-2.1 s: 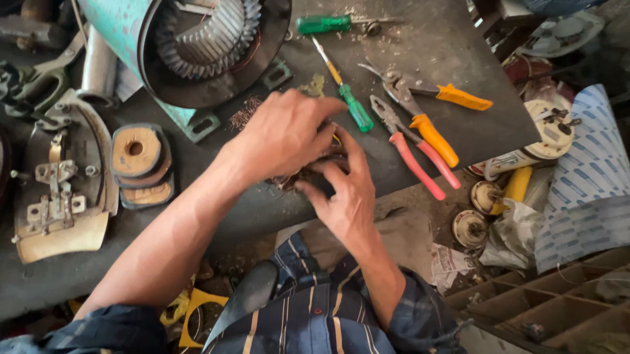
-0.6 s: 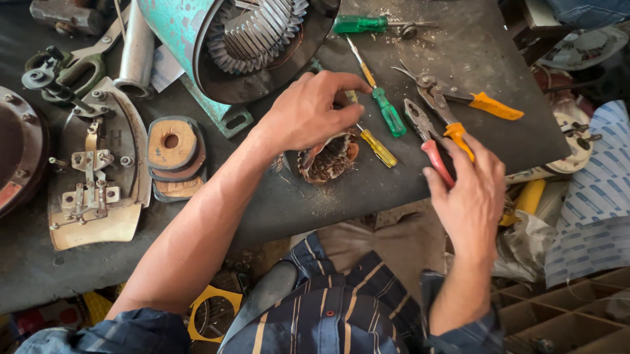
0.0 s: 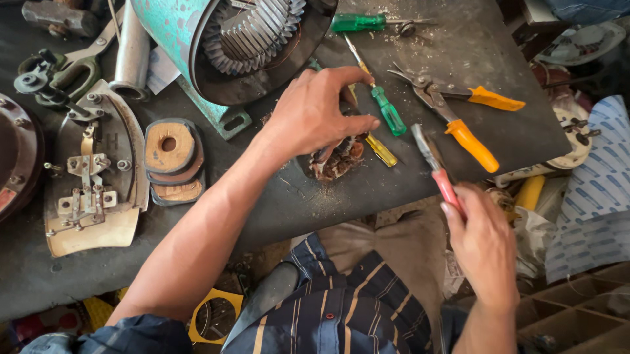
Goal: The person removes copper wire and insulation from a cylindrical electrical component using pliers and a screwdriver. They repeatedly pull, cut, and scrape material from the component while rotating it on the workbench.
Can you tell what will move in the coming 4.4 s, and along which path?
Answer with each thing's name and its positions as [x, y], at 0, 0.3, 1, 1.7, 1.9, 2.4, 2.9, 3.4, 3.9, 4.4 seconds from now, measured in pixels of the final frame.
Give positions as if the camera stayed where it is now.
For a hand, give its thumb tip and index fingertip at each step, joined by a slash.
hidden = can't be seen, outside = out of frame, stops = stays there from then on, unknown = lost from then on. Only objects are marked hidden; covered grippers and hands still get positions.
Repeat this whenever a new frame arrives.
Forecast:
small cylindrical stator with copper windings: [333, 154] [336, 155] [337, 145] [344, 142] [344, 144] [336, 134] [336, 134] [335, 136] [331, 136] [326, 136]
red-handled pliers: [440, 175] [429, 229] [394, 190] [392, 186] [397, 183] [383, 182] [384, 178] [379, 180] [369, 176] [375, 178]
left hand: [371, 126]/[366, 84] [373, 116]/[367, 82] [367, 103]/[369, 82] [377, 102]/[381, 79] [379, 107]/[387, 81] [367, 95]/[372, 75] [367, 95]/[375, 71] [366, 97]/[373, 74] [362, 97]/[370, 70] [358, 100]/[368, 75]
right hand: [445, 206]/[458, 191] [419, 275]/[419, 255] [404, 213]/[409, 191] [410, 206]/[407, 192] [401, 216]/[395, 217] [401, 209]/[403, 191] [416, 200]/[407, 188] [393, 205]/[395, 191] [387, 191]/[391, 179] [388, 197]/[394, 187]

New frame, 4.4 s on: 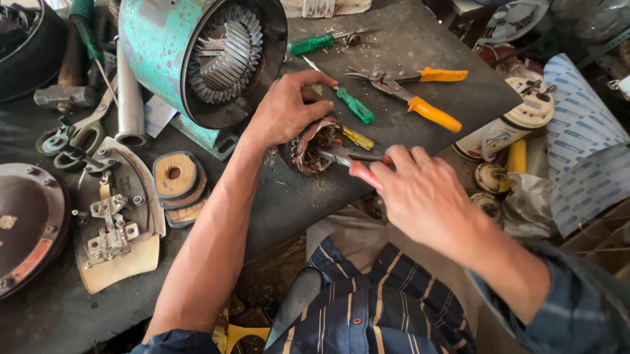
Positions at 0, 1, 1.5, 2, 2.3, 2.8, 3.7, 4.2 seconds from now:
small cylindrical stator with copper windings: [311, 147] [313, 149] [313, 155] [310, 150] [306, 151] [306, 151] [294, 160] [287, 163]
red-handled pliers: [360, 165] [350, 175] [406, 167] [367, 115] [374, 119] stops
left hand: [330, 108]/[333, 86] [329, 117]/[334, 99] [348, 128]/[330, 98] [324, 94]/[328, 96] [323, 93]/[325, 116] [328, 98]/[333, 98] [294, 83]/[304, 94] [282, 93]/[296, 102]
right hand: [381, 185]/[383, 175] [360, 209]/[345, 197] [410, 198]/[399, 185] [343, 158]/[356, 99] [316, 142]/[312, 89] [328, 142]/[330, 91] [326, 167]/[329, 130] [291, 184]/[310, 109]

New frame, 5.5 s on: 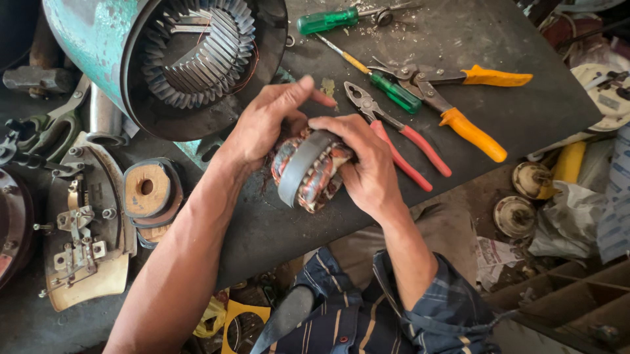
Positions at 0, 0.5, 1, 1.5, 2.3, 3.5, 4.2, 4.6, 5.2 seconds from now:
small cylindrical stator with copper windings: [308, 168] [338, 196] [351, 207] [349, 208] [361, 197] [384, 190] [360, 208] [370, 207] [370, 201]
tangled bunch of copper wire: [271, 162] [293, 168] [303, 167] [280, 184] [301, 172] [314, 155] [315, 149] [319, 143] [319, 146]
left hand: [305, 81]/[328, 108] [285, 58]/[312, 87] [335, 192]/[353, 133] [314, 172]/[329, 145] [302, 221]/[353, 113] [312, 161]/[342, 104] [328, 155]/[353, 100] [335, 157]/[351, 101] [333, 159]/[347, 110]
right hand: [344, 160]/[318, 121] [352, 192]/[367, 168] [353, 206]/[388, 185] [354, 206]/[386, 189] [357, 190]/[396, 171] [378, 187]/[413, 149] [365, 178]/[334, 142] [373, 177]/[340, 157] [363, 192]/[364, 177]

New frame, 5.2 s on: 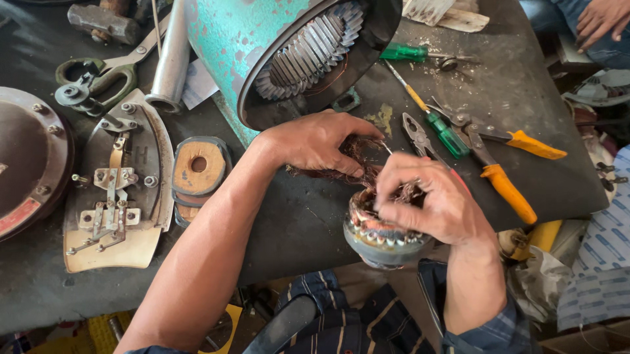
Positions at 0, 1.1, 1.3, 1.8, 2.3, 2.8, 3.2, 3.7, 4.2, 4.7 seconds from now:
small cylindrical stator with copper windings: [389, 228] [394, 232] [394, 223] [395, 206] [392, 203] [387, 187] [387, 175] [367, 177] [365, 176] [369, 180]
small yellow screwdriver: [388, 150] [388, 150] [388, 150] [388, 150] [388, 150] [388, 150] [388, 150] [388, 150] [429, 196] [425, 266]
tangled bunch of copper wire: [349, 162] [345, 163] [345, 162] [373, 154] [344, 148] [317, 143] [296, 139] stops
left hand: [357, 178]/[379, 135] [375, 174]/[377, 140] [369, 171]/[368, 137] [394, 207]/[428, 98] [380, 213]/[405, 99] [371, 184]/[385, 82] [398, 200]/[429, 134] [392, 189]/[425, 144] [402, 170]/[423, 127] [412, 175]/[433, 138]
right hand: [387, 218]/[385, 203] [396, 230]/[386, 192] [405, 179]/[395, 180] [415, 157]/[396, 142] [393, 173]/[387, 140] [399, 160]/[387, 148] [412, 144]/[392, 125] [418, 161]/[421, 142] [422, 193]/[433, 167] [409, 245]/[414, 228]

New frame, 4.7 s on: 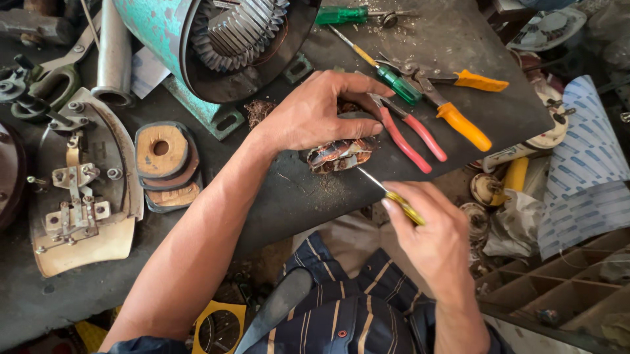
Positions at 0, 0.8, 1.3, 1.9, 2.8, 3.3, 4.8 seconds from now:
small yellow screwdriver: [396, 199] [383, 187] [383, 186] [368, 178] [364, 172] [384, 178] hidden
left hand: [377, 131]/[390, 94] [377, 128]/[388, 92] [375, 126]/[386, 90] [372, 123]/[384, 86] [374, 120]/[378, 83] [375, 114]/[375, 79] [367, 103]/[367, 80]
right hand: [388, 200]/[390, 183] [374, 185]/[371, 169] [373, 184]/[370, 168] [368, 187]/[364, 169] [369, 184]/[364, 168] [370, 177]/[365, 162] [371, 167]/[363, 155]

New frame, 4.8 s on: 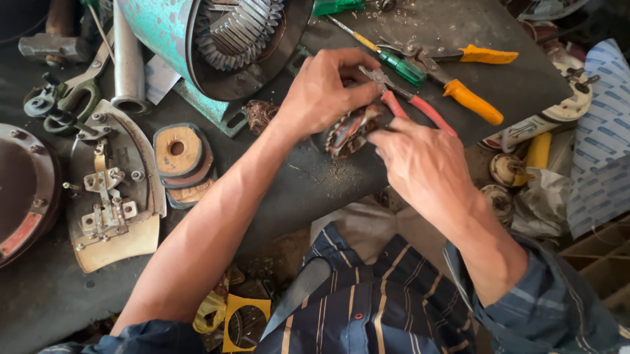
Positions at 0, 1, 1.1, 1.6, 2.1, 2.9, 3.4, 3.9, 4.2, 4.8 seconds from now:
small cylindrical stator with copper windings: [349, 129] [350, 125] [349, 125] [352, 121] [344, 118] [335, 114] [333, 112] [327, 116] stops
small yellow screwdriver: hidden hidden hidden [388, 147] [375, 156] [356, 141] [362, 152] [359, 158] [347, 142] [346, 138]
left hand: [373, 89]/[371, 67] [372, 85]/[370, 64] [372, 85]/[369, 65] [372, 80]/[369, 69] [362, 82]/[359, 56] [347, 82]/[349, 47] [343, 76]/[340, 33] [337, 83]/[332, 33] stops
right hand: [382, 154]/[373, 143] [381, 159]/[373, 145] [381, 159]/[372, 145] [392, 161]/[373, 143] [375, 167]/[361, 144] [356, 157]/[355, 137] [355, 152]/[355, 134] [354, 165]/[354, 143] [351, 164]/[350, 143] [353, 158]/[352, 141]

